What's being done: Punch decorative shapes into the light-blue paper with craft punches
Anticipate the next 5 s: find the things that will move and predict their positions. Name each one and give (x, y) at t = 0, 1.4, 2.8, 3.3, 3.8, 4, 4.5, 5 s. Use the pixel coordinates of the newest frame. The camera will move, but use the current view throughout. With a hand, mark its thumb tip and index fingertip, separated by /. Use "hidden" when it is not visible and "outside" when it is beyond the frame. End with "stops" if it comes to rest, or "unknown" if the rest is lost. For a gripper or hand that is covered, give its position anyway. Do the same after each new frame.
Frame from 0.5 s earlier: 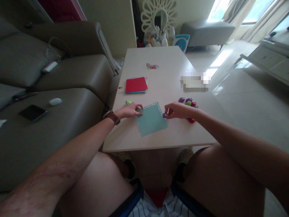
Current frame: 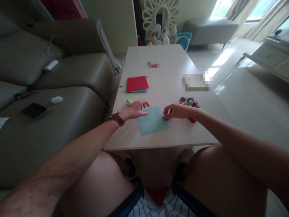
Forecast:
purple craft punch: (166, 117) (164, 118) (174, 109) (173, 110) (173, 110) (174, 110) (164, 109) (149, 105)
left hand: (148, 115)/(149, 109) (152, 127)/(162, 117) (151, 128)/(157, 121) (151, 128)/(157, 121) (151, 128)/(157, 121) (151, 128)/(157, 121) (158, 118)/(158, 110) (153, 107)/(151, 104)
right hand: (165, 118)/(165, 118) (163, 118)/(163, 117) (173, 113)/(168, 112) (169, 110)/(161, 106) (172, 112)/(167, 111) (175, 114)/(170, 112) (166, 113)/(161, 109) (159, 117)/(155, 111)

